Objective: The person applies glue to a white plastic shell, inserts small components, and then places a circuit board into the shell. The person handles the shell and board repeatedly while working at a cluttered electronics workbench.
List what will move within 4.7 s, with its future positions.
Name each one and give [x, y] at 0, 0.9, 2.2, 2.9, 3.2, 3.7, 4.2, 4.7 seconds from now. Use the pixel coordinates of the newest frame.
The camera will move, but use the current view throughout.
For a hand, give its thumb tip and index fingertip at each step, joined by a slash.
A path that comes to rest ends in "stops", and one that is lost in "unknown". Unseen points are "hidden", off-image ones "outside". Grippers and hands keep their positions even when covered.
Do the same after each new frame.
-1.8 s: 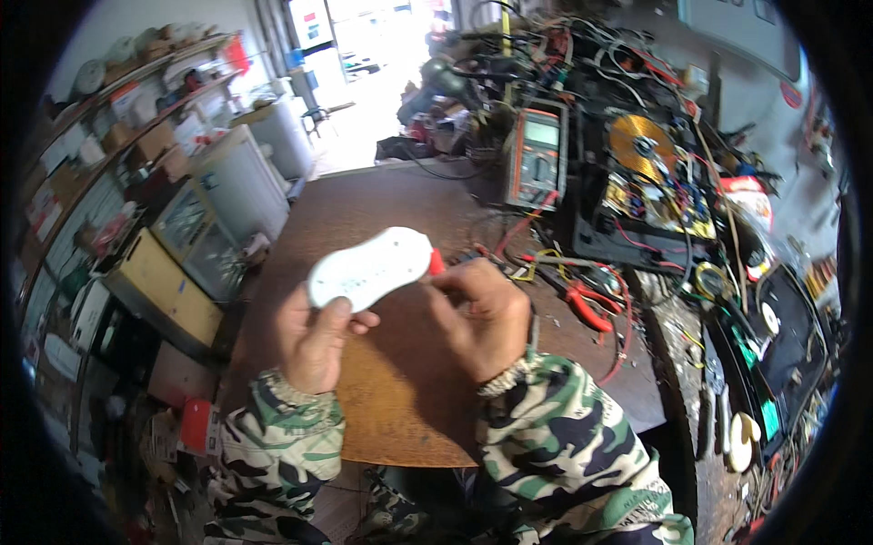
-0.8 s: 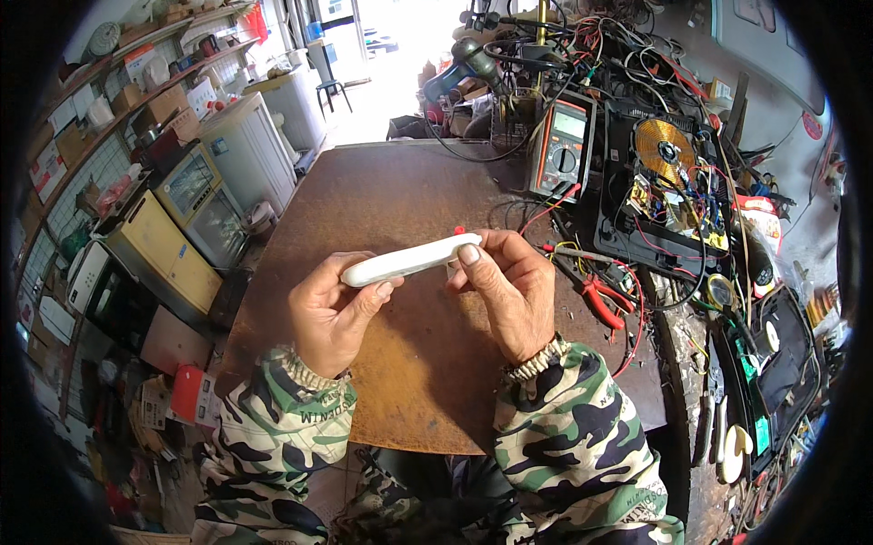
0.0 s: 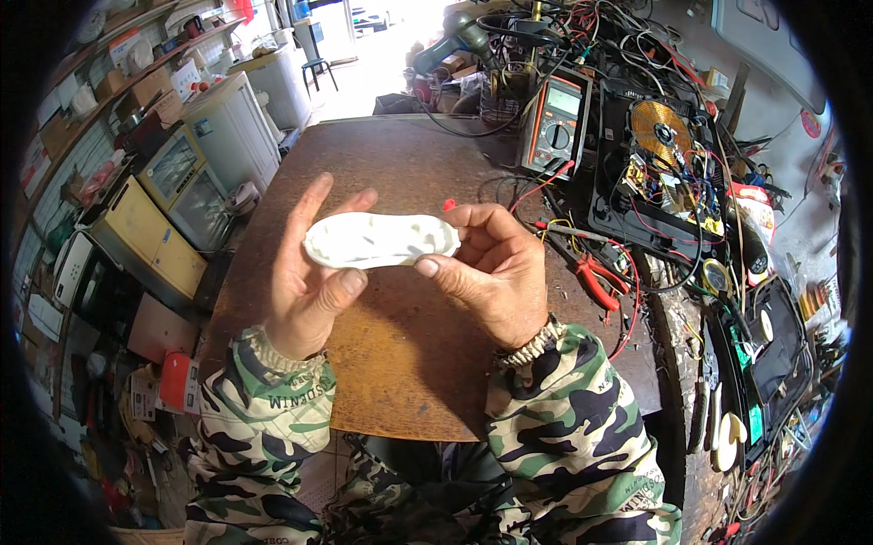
white plastic shell base: [381, 240] [366, 244] [474, 243] [588, 191] [584, 208] [582, 168] hidden hidden
left hand: [361, 272]/[330, 178] [364, 276]/[351, 199] [452, 328]/[498, 222] [598, 186]/[561, 163] [590, 223]/[572, 190] [590, 170]/[574, 156] [605, 113]/[581, 122] [606, 111]/[576, 129]
right hand: [422, 263]/[447, 221] [401, 280]/[417, 232] [564, 303]/[575, 307] [687, 318]/[675, 327] [676, 298]/[666, 318] [769, 128]/[762, 137] [701, 82]/[697, 68] [699, 80]/[696, 64]

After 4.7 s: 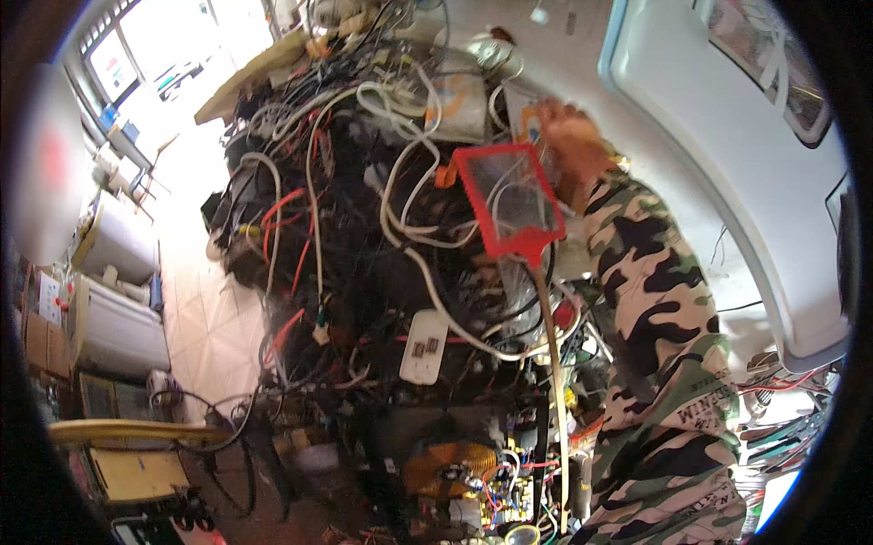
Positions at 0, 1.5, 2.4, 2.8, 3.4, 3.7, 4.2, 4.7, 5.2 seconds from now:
small circuit board with white power cord: [402, 245] [402, 245] [402, 245] [402, 245] [402, 245] [402, 245] [402, 245] [394, 205] [500, 342]
left hand: outside/[346, 518] outside outside outside outside outside outside outside outside
right hand: [549, 133]/[542, 102] outside outside outside outside [481, 544]/[484, 534] [511, 483]/[511, 466] [403, 193]/[410, 175] outside

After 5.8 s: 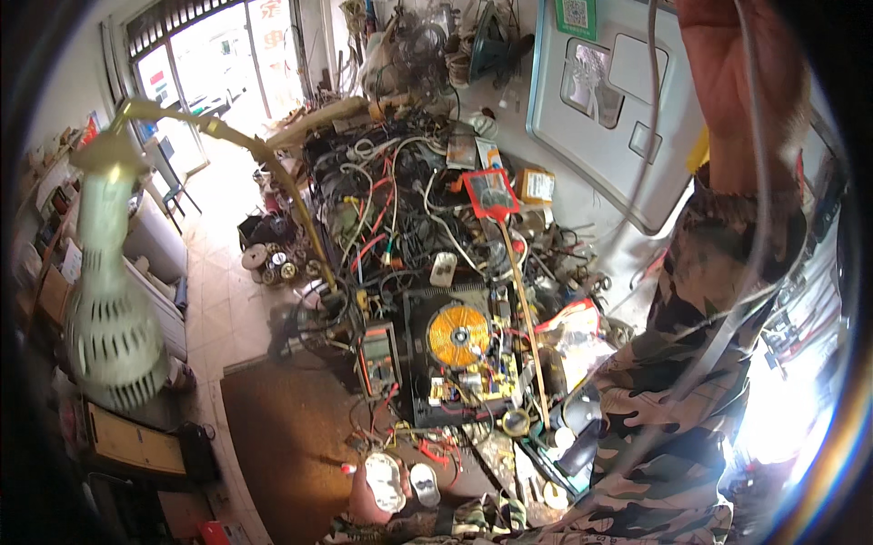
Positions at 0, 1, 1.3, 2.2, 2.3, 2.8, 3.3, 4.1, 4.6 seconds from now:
white plastic shell base: [385, 482] [309, 519] [308, 523] [279, 517] [276, 520] [258, 509] [261, 485] [284, 485] [283, 491]
small circuit board with white power cord: [747, 204] hidden hidden [307, 508] [315, 510] [323, 519] [318, 516] stops
left hand: [354, 461]/[395, 463] [284, 503]/[310, 502] [280, 511]/[303, 508] [254, 512]/[271, 500] [250, 514]/[267, 502] [239, 502]/[250, 486] [240, 478]/[253, 464] [255, 477]/[278, 464] [258, 481]/[277, 468]

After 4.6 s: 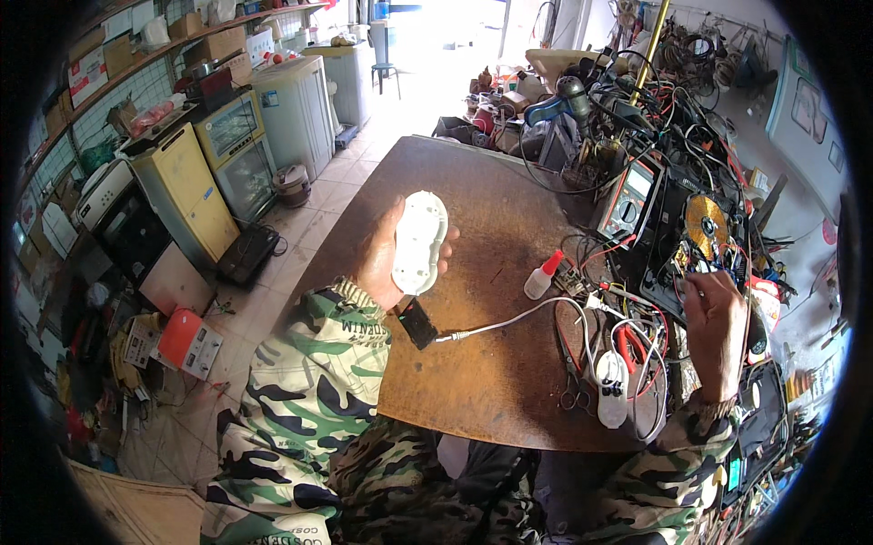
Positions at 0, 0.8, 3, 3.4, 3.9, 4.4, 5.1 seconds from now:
white plastic shell base: [419, 243] [436, 232] [400, 240] [401, 247] [423, 234] stops
small circuit board with white power cord: [416, 323] [416, 323] [427, 322] [456, 290] [481, 265] [475, 269] [470, 266]
small white cord sleeve: [681, 287] [471, 284] [417, 284] [409, 286] hidden hidden hidden
left hand: [400, 197]/[441, 212] [405, 209]/[434, 186] [384, 215]/[399, 216] [374, 215]/[368, 206] [445, 266]/[454, 246] [444, 267]/[450, 248] [463, 274]/[464, 252]
right hand: [688, 289]/[687, 285] [472, 296]/[482, 286] [441, 343]/[454, 329] [470, 311]/[471, 318] [496, 287]/[493, 299] [492, 289]/[486, 299] [485, 293]/[487, 298]

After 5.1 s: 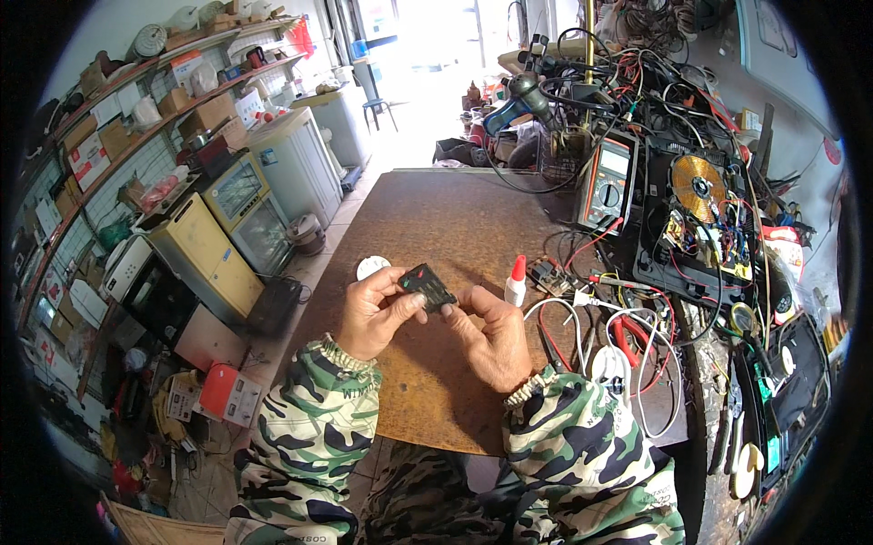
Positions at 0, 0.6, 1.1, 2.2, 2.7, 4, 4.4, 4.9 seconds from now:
small circuit board with white power cord: [427, 287] [443, 306] [432, 305] [438, 306] [434, 299] [434, 296] [421, 301] [421, 297]
left hand: [421, 297]/[422, 275] [436, 315]/[443, 292] [425, 300]/[427, 275] [424, 308]/[427, 278] [418, 306]/[419, 271] [410, 298]/[415, 271] [409, 303]/[418, 274] [409, 312]/[420, 271]
right hand: [448, 311]/[452, 314] [448, 303]/[459, 315] [442, 315]/[444, 314] [439, 312]/[445, 316] [447, 316]/[439, 297] [449, 314]/[437, 293] [452, 332]/[438, 300] [448, 325]/[451, 289]

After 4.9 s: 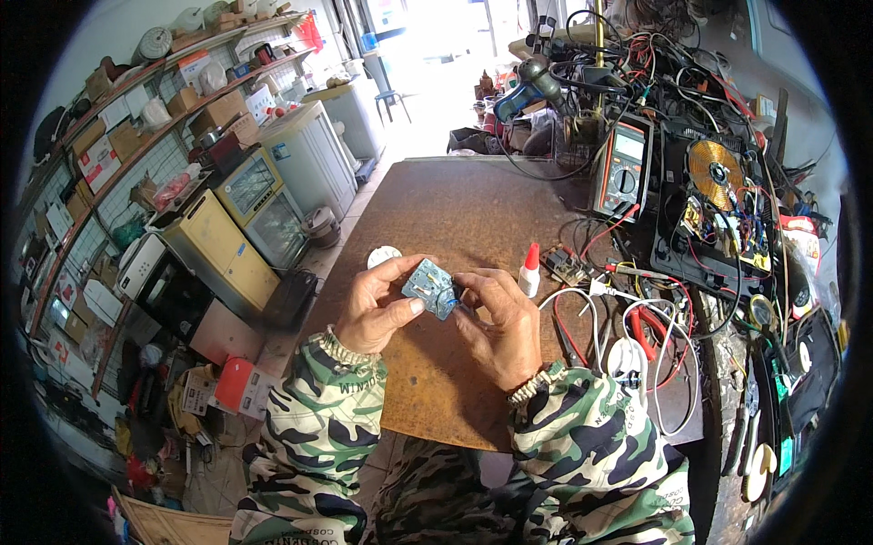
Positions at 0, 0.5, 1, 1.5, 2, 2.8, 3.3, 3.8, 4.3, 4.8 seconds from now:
small circuit board with white power cord: [431, 287] [429, 289] [426, 289] [430, 289] [431, 288] [423, 291] [425, 290] [411, 280] [410, 294] [401, 309]
left hand: [419, 303]/[430, 260] [422, 307]/[429, 260] [419, 306]/[427, 261] [422, 307]/[429, 255] [425, 309]/[431, 257] [425, 298]/[427, 265] [427, 296]/[431, 263] [408, 274]/[412, 249] [397, 268]/[413, 258] [400, 275]/[408, 263]
right hand: [460, 316]/[462, 279] [462, 313]/[462, 283] [454, 313]/[460, 291] [455, 311]/[461, 291] [456, 311]/[460, 293] [451, 302]/[445, 296] [459, 298]/[449, 291] [458, 312]/[448, 300] [458, 308]/[451, 301] [454, 315]/[449, 298]

